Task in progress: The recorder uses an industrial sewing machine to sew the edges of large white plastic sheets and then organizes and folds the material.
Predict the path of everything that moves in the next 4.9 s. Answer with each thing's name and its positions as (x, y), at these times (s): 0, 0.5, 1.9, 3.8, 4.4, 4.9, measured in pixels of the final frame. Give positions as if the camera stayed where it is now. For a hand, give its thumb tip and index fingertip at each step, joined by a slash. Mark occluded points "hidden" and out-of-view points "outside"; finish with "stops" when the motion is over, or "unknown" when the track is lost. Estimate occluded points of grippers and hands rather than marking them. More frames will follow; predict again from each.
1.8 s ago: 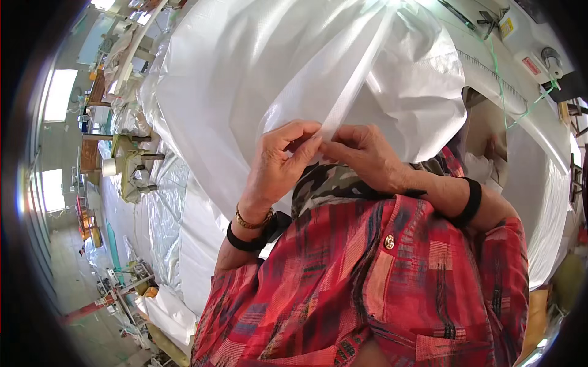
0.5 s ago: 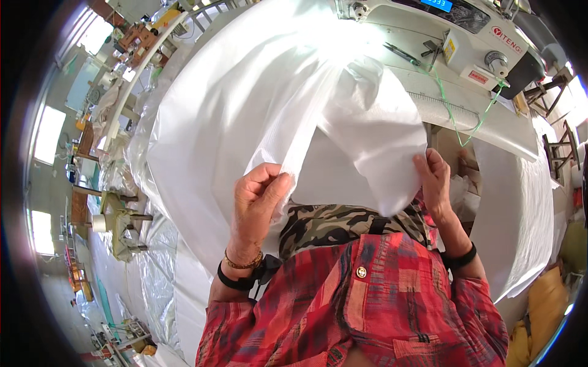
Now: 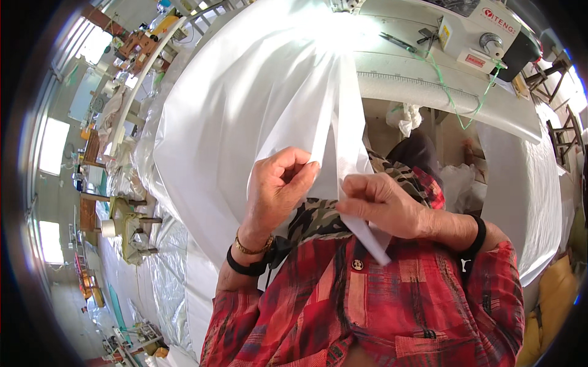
large white plastic sheet: (262, 115) (257, 126) (255, 122) (251, 126) (255, 94) (247, 89)
left hand: (312, 165)/(312, 171) (314, 165)/(313, 174) (314, 184)/(315, 180) (310, 168)/(315, 159) (326, 133)/(320, 133) (337, 69)/(332, 73)
right hand: (336, 206)/(348, 214) (316, 213)/(322, 221) (334, 121)/(332, 115) (334, 77)/(334, 59) (335, 63)/(344, 45) (344, 60)/(344, 47)

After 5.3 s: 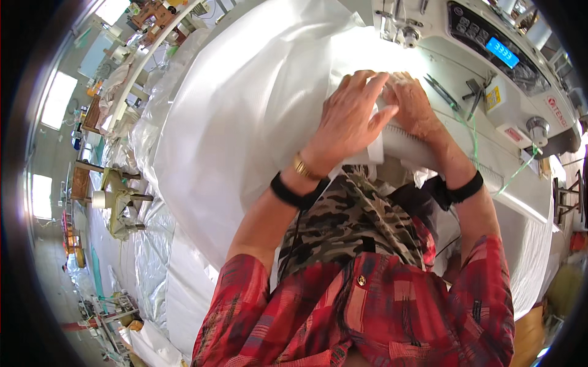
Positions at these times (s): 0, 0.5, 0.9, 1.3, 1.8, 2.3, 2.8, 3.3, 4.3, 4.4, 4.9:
large white plastic sheet: (257, 115) (261, 134) (268, 136) (271, 137) (272, 143) (288, 145) (284, 154) (282, 161) (273, 175) (273, 170) (260, 183)
left hand: (384, 112)/(380, 91) (300, 209)/(291, 200) (305, 204)/(299, 192) (221, 256)/(224, 234) (169, 228)/(176, 204) (243, 194)/(236, 191) (324, 223)/(327, 217) (329, 214)/(323, 213) (331, 198)/(330, 204) (334, 200)/(336, 202) (353, 219)/(372, 181)
right hand: (385, 92)/(382, 76) (370, 158)/(385, 131) (414, 160)/(422, 172) (362, 206)/(348, 207) (286, 225)/(269, 212) (344, 232)/(334, 228) (351, 226)/(357, 216) (347, 233)/(353, 229) (417, 177)/(431, 175) (416, 171)/(428, 168) (372, 175)/(375, 167)

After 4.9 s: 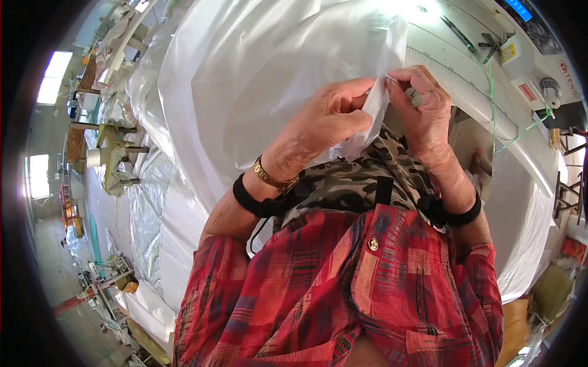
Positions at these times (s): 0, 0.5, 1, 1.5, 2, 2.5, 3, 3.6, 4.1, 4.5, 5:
large white plastic sheet: (266, 83) (257, 91) (268, 40) (267, 71) (259, 76) (262, 72) (279, 50) (291, 25) (278, 25) (273, 30) (294, 14)
left hand: (371, 122)/(391, 91) (368, 62)/(372, 84) (366, 61)/(354, 62) (354, 96)/(354, 102) (359, 97)/(351, 77) (349, 88)/(357, 66) (359, 95)/(363, 81) (372, 76)/(369, 77) (388, 29)/(385, 31) (392, 13)/(387, 15) (384, 26)/(383, 26)
right hand: (391, 86)/(394, 78) (388, 111)/(378, 86) (301, 106)/(290, 88) (371, 86)/(366, 77) (362, 96)/(358, 89) (369, 60)/(374, 56) (377, 40)/(384, 25) (384, 28)/(401, 19) (393, 26)/(396, 16) (403, 24)/(399, 18) (402, 20)/(395, 19)

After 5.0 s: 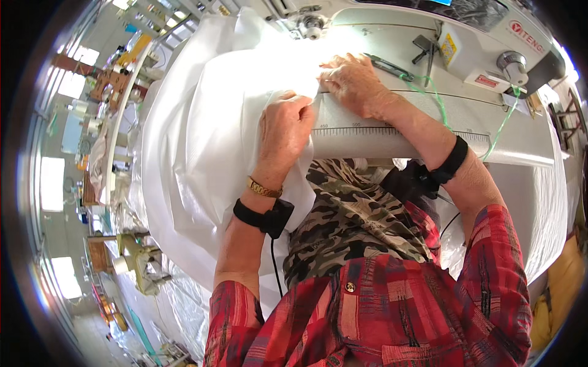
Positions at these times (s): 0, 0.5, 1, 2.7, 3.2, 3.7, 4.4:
large white plastic sheet: (225, 138) (217, 133) (214, 136) (238, 178) (233, 178) (197, 186) (159, 212)
left hand: (307, 107)/(306, 106) (300, 89)/(299, 87) (298, 83)/(298, 79) (167, 235)/(164, 230) (318, 285)/(327, 272) (267, 273)/(249, 261) unknown
right hand: (325, 82)/(320, 79) (328, 88)/(322, 81) (324, 88)/(320, 81) (346, 67)/(343, 63) (292, 189)/(289, 181) (195, 215)/(182, 194) (211, 185)/(206, 181)

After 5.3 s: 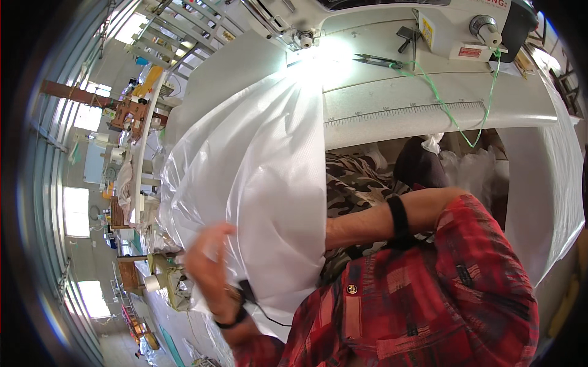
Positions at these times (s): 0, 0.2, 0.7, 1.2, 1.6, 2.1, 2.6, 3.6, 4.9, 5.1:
large white plastic sheet: (257, 179) (253, 177) (257, 188) (273, 179) (278, 186) (273, 194) (271, 201) (274, 182) stops
left hand: (225, 237)/(220, 227) (308, 248)/(249, 229) (197, 245)/(205, 230) (226, 237)/(237, 232) (240, 237)/(248, 240) (244, 249)/(251, 248) (237, 259)/(242, 254) (241, 245)/(245, 250) (275, 206)/(281, 209) (278, 195)/(277, 202)
right hand: (274, 234)/(269, 236) (251, 222)/(245, 221) (313, 178)/(320, 176) (367, 182)/(360, 191) (380, 167)/(383, 156) (316, 180)/(314, 186) (297, 211)/(289, 214) (314, 99)/(302, 103) (322, 184)/(321, 183) (319, 202)/(315, 206)

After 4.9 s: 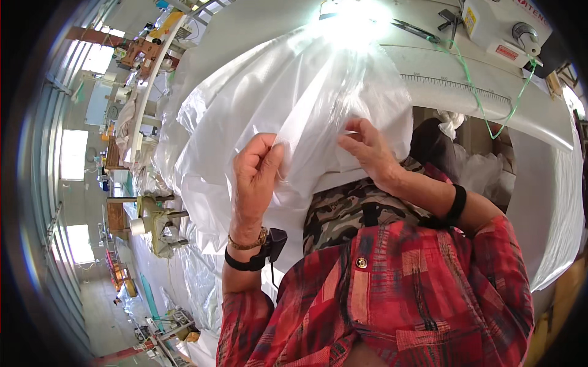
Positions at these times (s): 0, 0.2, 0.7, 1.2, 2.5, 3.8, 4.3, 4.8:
large white plastic sheet: (289, 124) (290, 122) (290, 124) (292, 121) (293, 132) (254, 120) (271, 112) (280, 121)
left hand: (282, 145)/(288, 151) (289, 135)/(286, 143) (320, 154)/(315, 146) (305, 148)/(311, 153) (368, 151)/(364, 149) (317, 139)/(313, 139) (328, 151)/(326, 155) (281, 50)/(276, 55)
right hand: (335, 136)/(334, 137) (330, 152)/(323, 157) (337, 176)/(332, 177) (310, 185)/(318, 173) (400, 132)/(409, 129) (284, 170)/(272, 162) (359, 96)/(343, 80) (352, 99)/(348, 89)

